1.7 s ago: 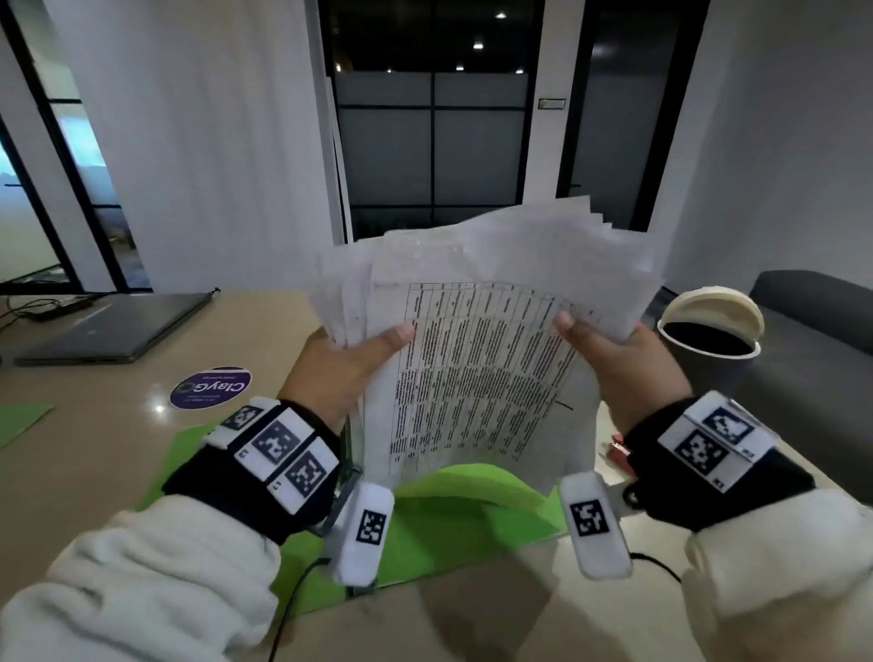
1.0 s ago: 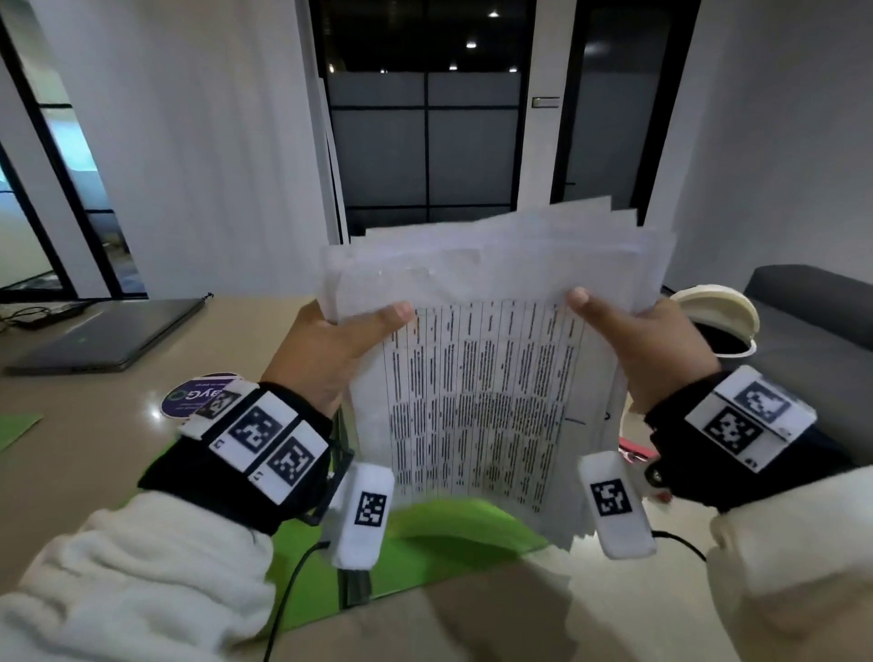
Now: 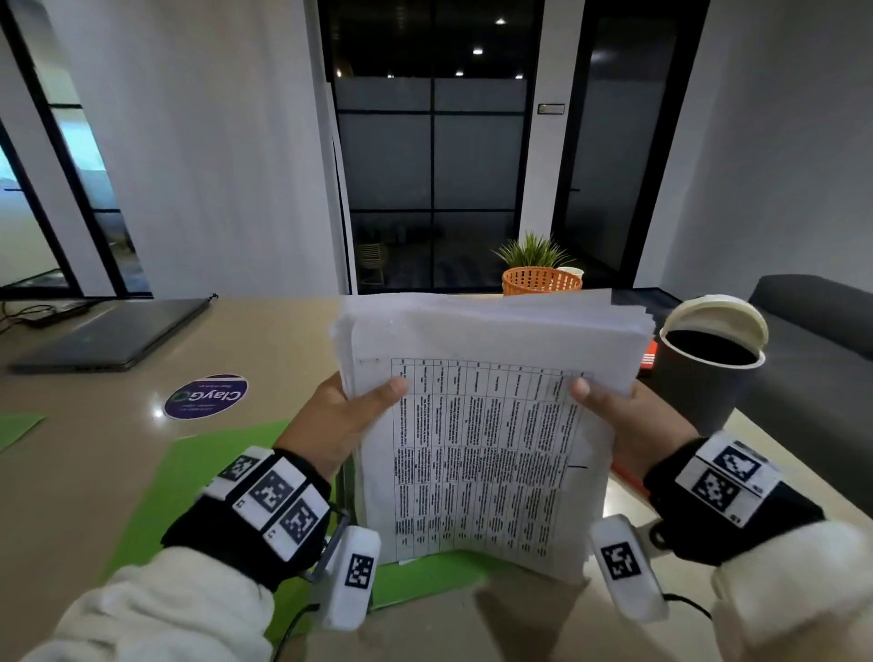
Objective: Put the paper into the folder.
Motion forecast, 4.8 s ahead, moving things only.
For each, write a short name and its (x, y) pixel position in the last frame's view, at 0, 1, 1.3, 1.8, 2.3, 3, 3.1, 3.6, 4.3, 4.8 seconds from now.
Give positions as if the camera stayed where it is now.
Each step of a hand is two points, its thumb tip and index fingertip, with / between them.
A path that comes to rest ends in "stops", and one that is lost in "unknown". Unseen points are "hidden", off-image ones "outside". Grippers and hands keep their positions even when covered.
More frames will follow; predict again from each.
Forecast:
stack of printed paper sheets: (484, 437) (476, 443) (479, 444) (483, 436) (484, 384) (436, 358) (426, 356) (471, 364) (503, 372) (494, 450)
left hand: (415, 378)/(413, 370) (419, 397)/(414, 381) (428, 417)/(433, 383) (429, 407)/(419, 391) (429, 374)/(417, 362) (371, 360)/(359, 359) (364, 361)/(358, 357) (389, 381)/(398, 367) (415, 397)/(408, 380) (418, 393)/(418, 388)
right hand: (577, 398)/(540, 364) (547, 344)/(571, 267) (563, 342)/(575, 313) (554, 386)/(562, 335) (566, 366)/(551, 348) (531, 454)/(529, 440) (532, 443)/(528, 421) (570, 390)/(561, 383) (590, 364)/(593, 354) (591, 400)/(567, 397)

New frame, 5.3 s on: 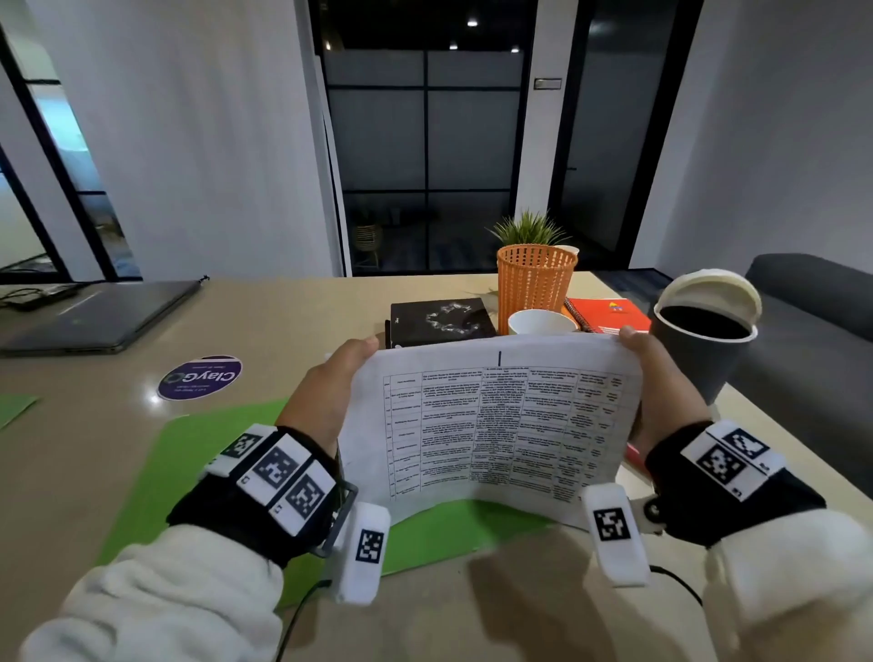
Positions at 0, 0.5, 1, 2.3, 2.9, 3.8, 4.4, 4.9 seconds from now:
stack of printed paper sheets: (491, 426) (488, 429) (491, 418) (503, 301) (468, 380) (489, 390) (477, 388) (473, 391)
left hand: (381, 332)/(399, 372) (375, 341)/(402, 380) (416, 377)/(408, 382) (433, 374)/(428, 378) (394, 348)/(386, 355) (432, 259)/(439, 298) (437, 333)/(429, 337) (387, 239)/(410, 274)
right hand: (611, 326)/(580, 347) (609, 328)/(594, 351) (570, 380)/(564, 379) (563, 361)/(557, 351) (550, 410)/(551, 379) (560, 312)/(555, 309) (531, 333)/(606, 234) (542, 314)/(545, 262)

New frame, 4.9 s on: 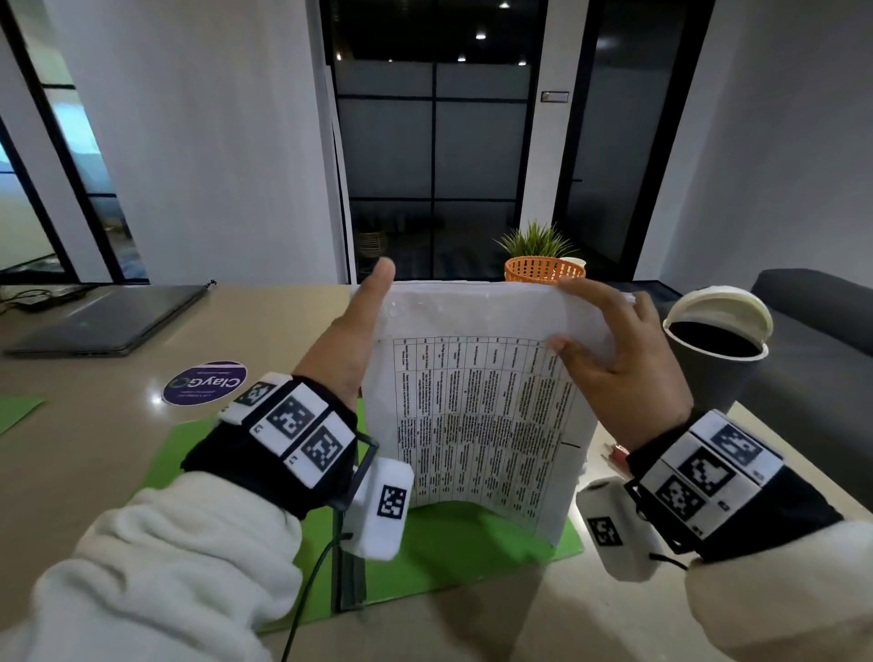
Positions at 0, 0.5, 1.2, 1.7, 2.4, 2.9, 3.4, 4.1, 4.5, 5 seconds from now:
stack of printed paper sheets: (482, 407) (484, 409) (499, 372) (507, 370) (492, 338) (476, 385) (465, 432) (466, 425) (457, 427) (413, 394)
left hand: (400, 253)/(420, 287) (398, 261)/(419, 321) (440, 351)/(439, 320) (435, 394)/(428, 397) (411, 345)/(387, 390) (396, 370)/(386, 364) (401, 428)/(389, 426) (388, 437)/(380, 433) (375, 418)/(378, 418) (353, 399)/(340, 413)
right hand: (553, 331)/(557, 278) (545, 353)/(612, 270) (548, 360)/(554, 345) (548, 369)/(547, 376) (604, 357)/(599, 335) (584, 407)/(580, 382) (579, 424)/(567, 402) (573, 441)/(560, 429) (575, 423)/(578, 437) (657, 459)/(671, 443)

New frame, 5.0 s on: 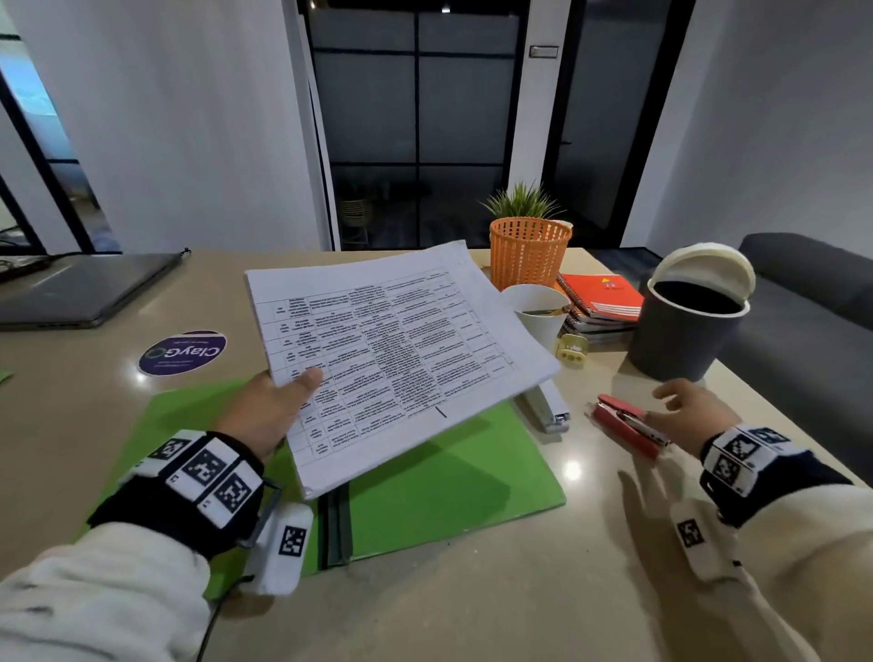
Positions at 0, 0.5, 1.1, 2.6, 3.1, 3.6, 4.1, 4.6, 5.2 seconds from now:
stack of printed paper sheets: (396, 355) (403, 315) (472, 317) (462, 358) (458, 354) (433, 397) (411, 422) (405, 415) (374, 413)
red stapler: (629, 424) (629, 424) (629, 424) (629, 424) (629, 424) (629, 424) (617, 418) (624, 444) (643, 467)
left hand: (333, 360)/(321, 376) (346, 342)/(349, 341) (395, 364)/(395, 388) (412, 295)/(407, 313) (404, 375)/(374, 395) (383, 390)/(367, 411) (364, 413)/(338, 433) (351, 415)/(340, 433) (322, 412)/(309, 432)
right hand: (638, 414)/(652, 399) (543, 366)/(530, 382) (559, 325)/(556, 326) (503, 343)/(509, 336) (492, 403)/(497, 396) (524, 421)/(532, 434) (621, 443)/(630, 415) (605, 459)/(630, 426) (563, 412)/(567, 406)

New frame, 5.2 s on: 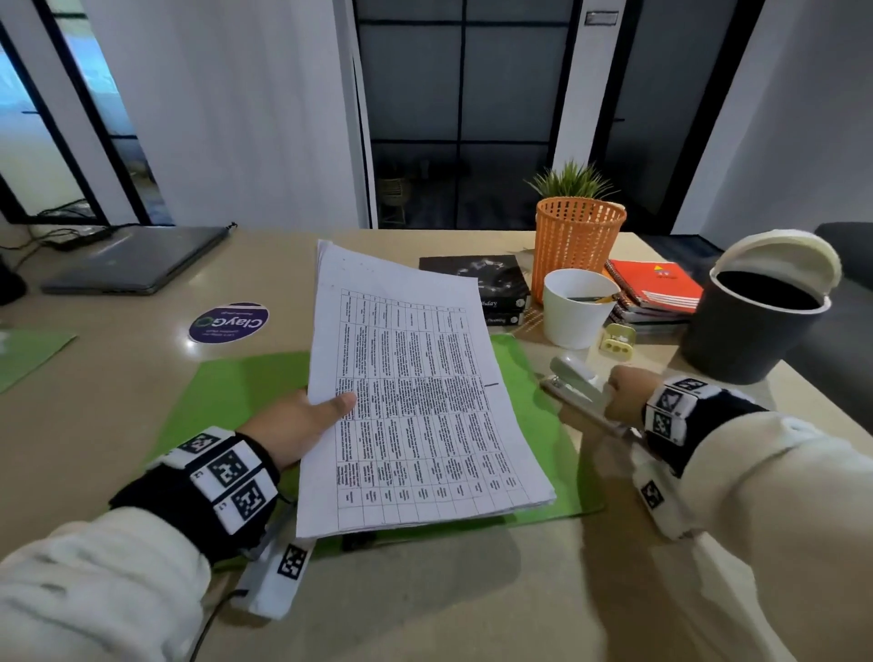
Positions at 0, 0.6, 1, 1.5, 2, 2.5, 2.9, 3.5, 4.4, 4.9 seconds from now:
stack of printed paper sheets: (412, 393) (444, 437) (451, 448) (449, 448) (460, 452) (457, 448) (454, 451) (453, 456) stops
white stapler: (584, 392) (597, 440) (581, 459) (575, 452) (570, 459) (575, 466) (572, 465) (563, 470) (564, 474) (571, 478)
red stapler: (693, 467) (716, 496) hidden hidden hidden hidden hidden hidden hidden hidden
left hand: (361, 389)/(347, 408) (394, 427)/(374, 439) (404, 438)/(391, 454) (398, 437)/(389, 459) (404, 440)/(397, 459) (402, 440)/(396, 458) (403, 440)/(401, 461) (404, 445)/(399, 458) (412, 442)/(391, 478) (403, 445)/(398, 459)
right hand: (607, 405)/(612, 399) (631, 460)/(631, 434) (593, 457)/(568, 428) (547, 433)/(545, 423) (545, 447)/(546, 438) (530, 403)/(532, 394) (527, 432)/(513, 377) (531, 439)/(519, 388) (524, 439)/(526, 405) (514, 429)/(527, 397)

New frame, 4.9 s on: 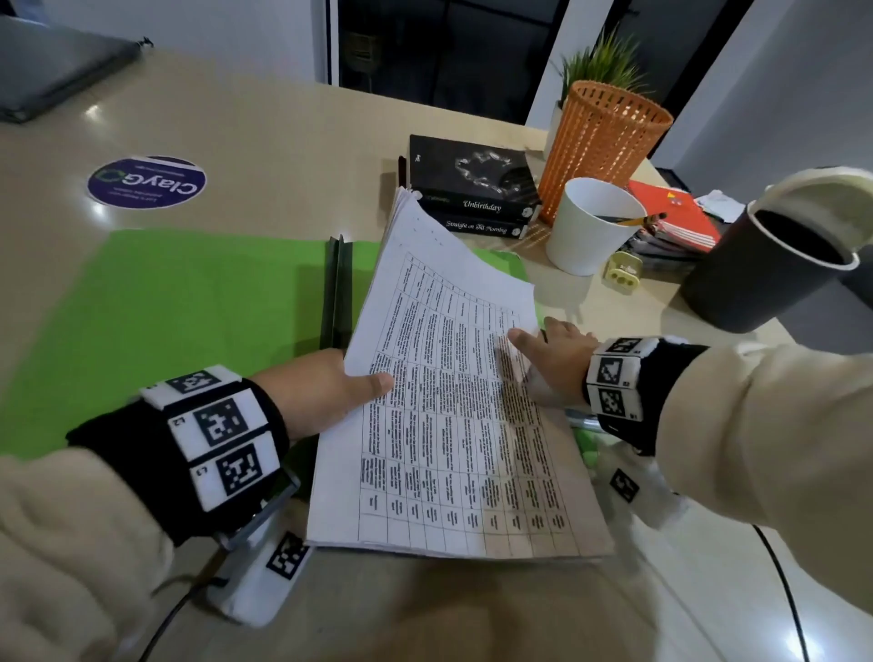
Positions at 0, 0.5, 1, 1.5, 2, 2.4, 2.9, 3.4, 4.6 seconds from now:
stack of printed paper sheets: (447, 389) (444, 391) (444, 398) (439, 390) (440, 394) (440, 395) (437, 391) (409, 394) (425, 389)
white stapler: (576, 418) (570, 415) (571, 414) (573, 414) (575, 413) (576, 411) (576, 404) stops
left hand: (397, 370)/(383, 381) (393, 370)/(385, 383) (406, 369)/(388, 391) (397, 369)/(387, 388) (394, 369)/(379, 379) (389, 372)/(375, 384) (384, 374)/(350, 385) (358, 373)/(331, 397) (375, 370)/(353, 396)
right hand: (517, 359)/(531, 323) (503, 317)/(547, 318) (503, 321)/(527, 290) (513, 328)/(520, 293) (513, 316)/(511, 288) (492, 312)/(502, 286) (482, 310)/(483, 286) (527, 313)/(539, 340) (545, 404)/(540, 379)

